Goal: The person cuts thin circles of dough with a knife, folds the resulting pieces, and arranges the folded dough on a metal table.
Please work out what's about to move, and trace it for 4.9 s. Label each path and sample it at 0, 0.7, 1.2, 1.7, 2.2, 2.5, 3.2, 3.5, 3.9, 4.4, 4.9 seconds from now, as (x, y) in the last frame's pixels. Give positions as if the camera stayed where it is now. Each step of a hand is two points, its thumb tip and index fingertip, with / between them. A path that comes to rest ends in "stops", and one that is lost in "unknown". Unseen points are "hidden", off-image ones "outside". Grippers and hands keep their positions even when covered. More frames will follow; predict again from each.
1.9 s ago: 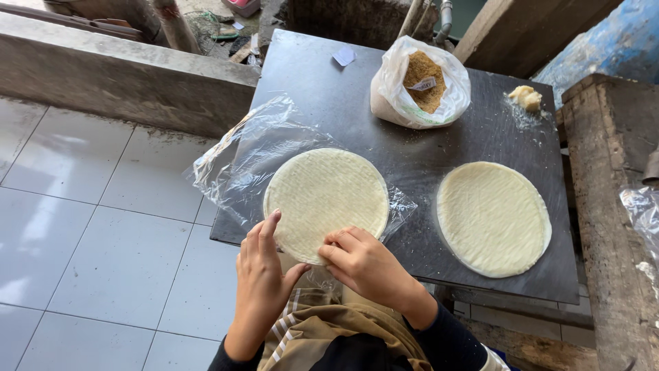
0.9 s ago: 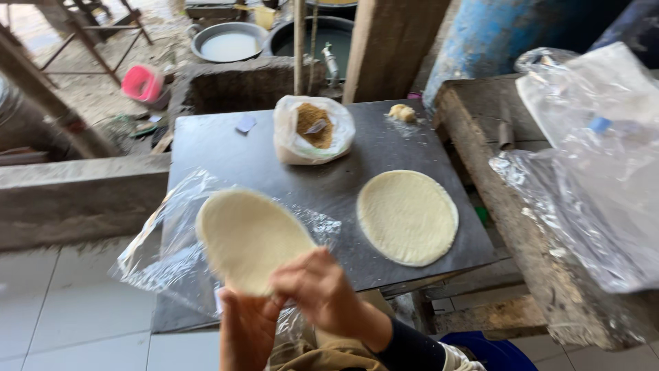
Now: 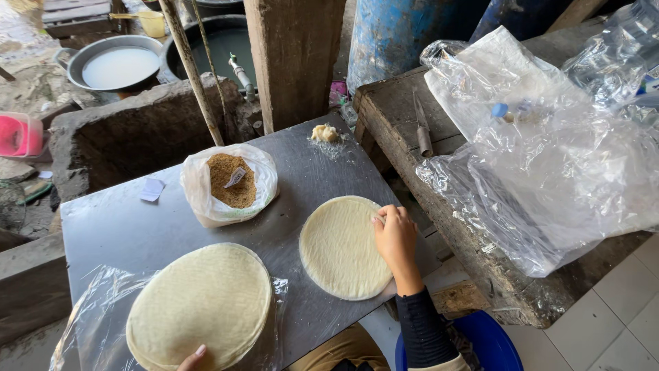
stack of round dough wrappers: (200, 307) (204, 312) (216, 301) (251, 284) (230, 299) (235, 301) (240, 297) (236, 295) (262, 338) (197, 344) (156, 351)
thin round dough wrapper: (347, 247) (353, 250) (352, 247) (335, 262) (335, 262) (335, 262) (335, 262) (335, 262) (335, 262) (335, 262) hidden
thin round dough wrapper: hidden hidden hidden hidden hidden hidden hidden hidden (291, 314) (371, 206) (346, 247)
left hand: (205, 345)/(185, 330) (205, 354)/(186, 335) (213, 351)/(206, 321) (252, 323)/(262, 298) (253, 338)/(229, 289) (257, 348)/(216, 289) (261, 344)/(216, 285) (262, 332)/(213, 285) (238, 343)/(213, 292) outside/(101, 329) outside/(58, 359)
right hand: (374, 218)/(381, 215) (380, 215)/(382, 210) (383, 220)/(384, 210) (296, 316)/(290, 297) (262, 340)/(257, 325) (268, 344)/(257, 328) (273, 326)/(264, 322) (268, 318)/(263, 319) (291, 279)/(281, 277) (393, 169)/(399, 172) (326, 266)/(319, 258)

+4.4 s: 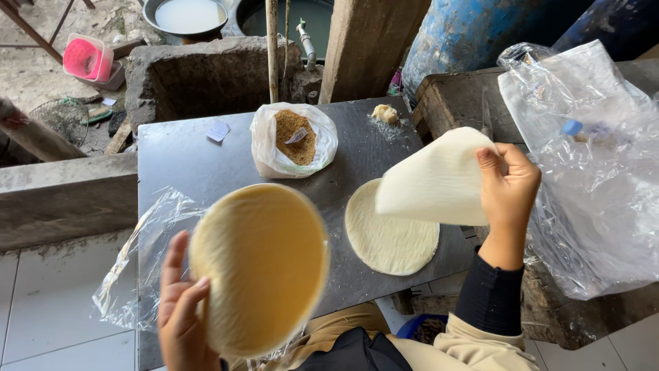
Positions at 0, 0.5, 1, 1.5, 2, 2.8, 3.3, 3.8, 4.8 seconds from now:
stack of round dough wrappers: (259, 270) (223, 268) (234, 262) (260, 257) (303, 248) (299, 257) (282, 266) (298, 276) (212, 270)
thin round dough wrapper: (438, 182) (396, 219) (400, 222) (397, 227) (397, 227) (397, 227) (397, 227) hidden hidden
thin round dough wrapper: hidden hidden hidden hidden hidden hidden (306, 263) (371, 237) (396, 219)
left hand: (208, 285)/(182, 236) (188, 289)/(146, 253) (209, 281)/(170, 246) (247, 275)/(207, 240) (305, 270)/(284, 239) (302, 278)/(275, 246) (290, 283)/(252, 245) (241, 288)/(203, 249) (196, 287)/(150, 260)
right hand: (474, 148)/(476, 153) (373, 234)/(368, 224) (387, 245)/(377, 234) (365, 258)/(366, 238) (315, 296)/(324, 264) (323, 289)/(321, 278) (323, 265)/(315, 270) (418, 200)/(413, 207) (379, 246)/(371, 235)

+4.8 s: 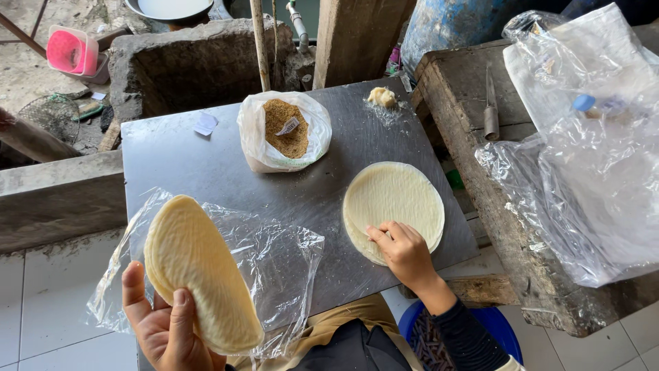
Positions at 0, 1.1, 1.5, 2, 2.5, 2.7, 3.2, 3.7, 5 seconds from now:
stack of round dough wrappers: (202, 273) (299, 246) (293, 248) (296, 251) (290, 252) (289, 253) (285, 252) (285, 253) (265, 269)
thin round dough wrapper: (394, 210) (356, 245) stops
left hand: (184, 292)/(136, 266) (303, 273)/(269, 238) (300, 275)/(263, 241) (297, 278)/(259, 243) (295, 279)/(254, 244) (291, 279)/(252, 245) (289, 279)/(248, 245) (287, 277)/(248, 245) (195, 298)/(166, 254)
right hand: (378, 238)/(368, 227) (315, 295)/(320, 263) (321, 292)/(318, 267) (330, 284)/(325, 280) (315, 303)/(314, 283) (319, 295)/(315, 285) (315, 301)/(311, 278) (320, 290)/(314, 285) (463, 140)/(462, 150)

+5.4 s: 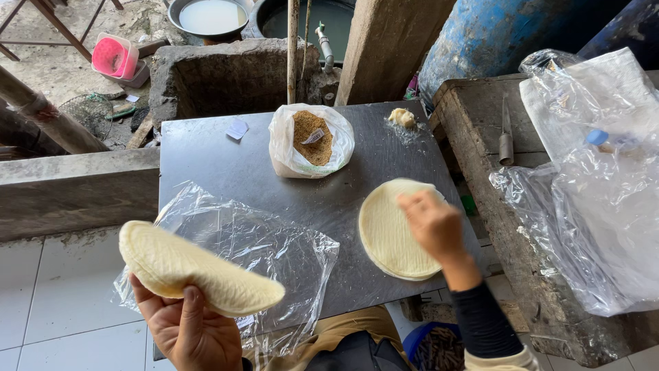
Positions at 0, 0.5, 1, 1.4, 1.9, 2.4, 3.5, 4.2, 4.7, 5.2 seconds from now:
stack of round dough wrappers: (199, 267) (248, 263) (311, 251) (314, 251) (313, 255) (319, 264) (262, 278) (304, 259) (310, 265) (253, 285)
thin round dough wrapper: (410, 214) (409, 226) (407, 231) (407, 231) (407, 231) (407, 231) hidden hidden hidden hidden
thin round dough wrapper: hidden hidden hidden hidden hidden (342, 264) (411, 225) (401, 228) stops
thin round dough wrapper: hidden hidden hidden hidden hidden hidden hidden hidden (342, 256) (472, 210)
left hand: (191, 293)/(138, 268) (242, 281)/(198, 249) (306, 270)/(278, 235) (323, 271)/(290, 234) (328, 273)/(289, 233) (318, 283)/(284, 238) (246, 285)/(203, 246) (305, 273)/(266, 237) (310, 275)/(278, 238) (214, 285)/(181, 251)
right hand: (401, 203)/(400, 199) (386, 244)/(375, 232) (357, 281)/(352, 257) (325, 291)/(330, 263) (337, 270)/(334, 271) (351, 244)/(344, 245) (378, 240)/(374, 231) (371, 265)/(362, 239) (366, 238)/(359, 243) (524, 172)/(522, 175)

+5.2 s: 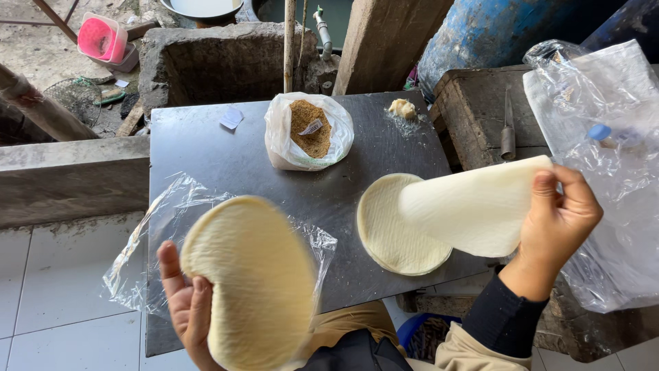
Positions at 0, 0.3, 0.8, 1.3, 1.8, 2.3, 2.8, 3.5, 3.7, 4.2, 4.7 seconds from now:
stack of round dough wrappers: (252, 281) (248, 282) (289, 272) (322, 252) (321, 268) (316, 271) (316, 274) (319, 282) (311, 286) (317, 294) (284, 302)
thin round dough wrapper: (476, 207) (420, 188) (409, 224) (407, 228) stops
thin round dough wrapper: hidden hidden hidden hidden hidden hidden hidden (347, 276) (346, 287) (348, 286) (401, 239)
left hand: (212, 282)/(177, 246) (214, 282)/(171, 254) (283, 274)/(244, 238) (332, 269)/(301, 229) (343, 288)/(299, 236) (350, 294)/(309, 244) (351, 293)/(313, 245) (325, 286)/(304, 240) (327, 292)/(311, 243) (315, 287)/(283, 237) (205, 317)/(182, 247)
right hand: (531, 170)/(530, 172) (405, 208)/(397, 206) (380, 251)/(376, 238) (342, 295)/(348, 258) (351, 290)/(345, 284) (353, 281)/(354, 287) (355, 279)/(356, 288) (363, 265)/(359, 263) (357, 266)/(343, 262) (351, 260)/(348, 261) (459, 179)/(443, 187)

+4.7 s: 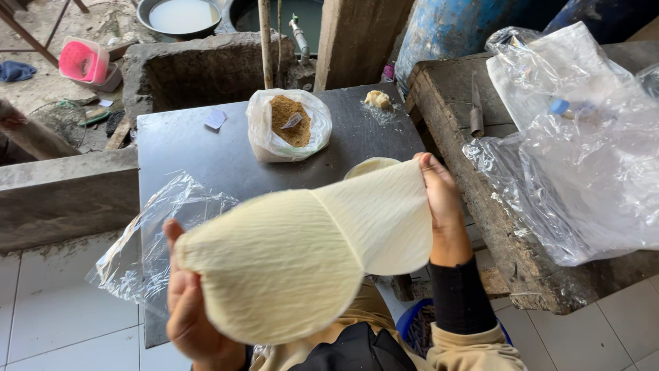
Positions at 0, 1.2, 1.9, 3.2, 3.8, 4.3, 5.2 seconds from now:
stack of round dough wrappers: (272, 266) (236, 259) (303, 255) (179, 290) (228, 283) (303, 240) (315, 261)
thin round dough wrapper: (381, 215) (388, 202) (384, 205) (384, 205) hidden hidden hidden
thin round dough wrapper: hidden hidden hidden (479, 179) (384, 204) stops
left hand: (199, 278)/(175, 222) (201, 266)/(160, 227) (304, 247)/(274, 217) (144, 308)/(146, 239) (194, 275)/(172, 226) (305, 245)/(272, 211) (241, 258)/(232, 212)
right hand: (426, 153)/(412, 162) (361, 230)/(363, 227) (314, 263)/(310, 243) (492, 135)/(487, 135) (357, 209)/(348, 203) (338, 256)/(331, 238) (429, 188)/(419, 180)

